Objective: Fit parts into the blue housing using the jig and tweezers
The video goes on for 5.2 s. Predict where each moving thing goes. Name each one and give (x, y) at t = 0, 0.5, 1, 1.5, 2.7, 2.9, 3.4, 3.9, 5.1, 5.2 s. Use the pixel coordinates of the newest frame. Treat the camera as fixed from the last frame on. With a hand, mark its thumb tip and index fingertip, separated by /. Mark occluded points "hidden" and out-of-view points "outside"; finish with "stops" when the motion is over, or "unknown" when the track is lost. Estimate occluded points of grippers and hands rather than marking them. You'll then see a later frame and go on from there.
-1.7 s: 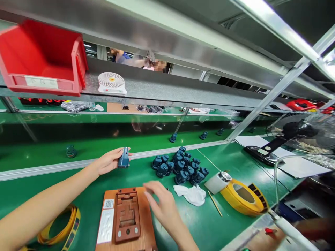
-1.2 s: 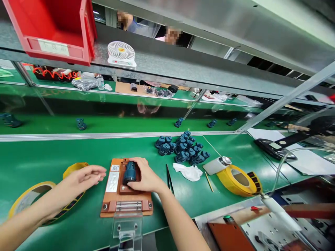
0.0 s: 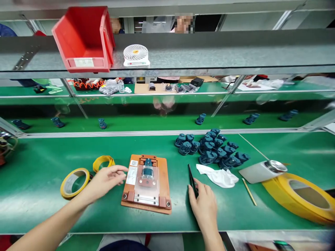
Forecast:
black tweezers: (192, 181) (199, 175) (201, 189) (165, 173) (163, 151) (164, 151) (164, 150) (164, 151) (160, 150) (173, 145)
yellow label roll with loose strip: (81, 181) (85, 178) (88, 176) (86, 179) (83, 180) stops
left hand: (125, 174)/(128, 169) (79, 192)/(79, 180) (114, 152)/(115, 149) (107, 157)/(105, 155) (120, 159)/(113, 152) (120, 160)/(116, 153) (141, 205)/(146, 189) (140, 202)/(147, 189) (142, 201)/(151, 177) (144, 200)/(150, 174)
right hand: (191, 186)/(194, 179) (198, 181)/(199, 175) (203, 187)/(194, 184) (159, 175)/(160, 170) (155, 155)/(158, 155) (156, 155)/(159, 157) (155, 156)/(158, 157) (155, 157)/(158, 158) (154, 153)/(157, 153) (166, 146)/(168, 147)

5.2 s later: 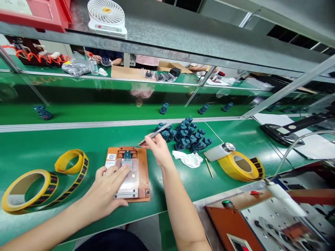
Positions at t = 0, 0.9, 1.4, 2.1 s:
black tweezers: (153, 135) (167, 168) stops
clear hinged jig lid: (129, 179) (124, 221) (123, 222) (116, 226)
left hand: (123, 194)/(129, 168) (113, 222)/(123, 204) (112, 224)/(122, 207) (120, 146)/(124, 137)
right hand: (145, 137)/(147, 138) (134, 171)/(127, 167) (129, 165)/(128, 156) (124, 165)/(127, 159)

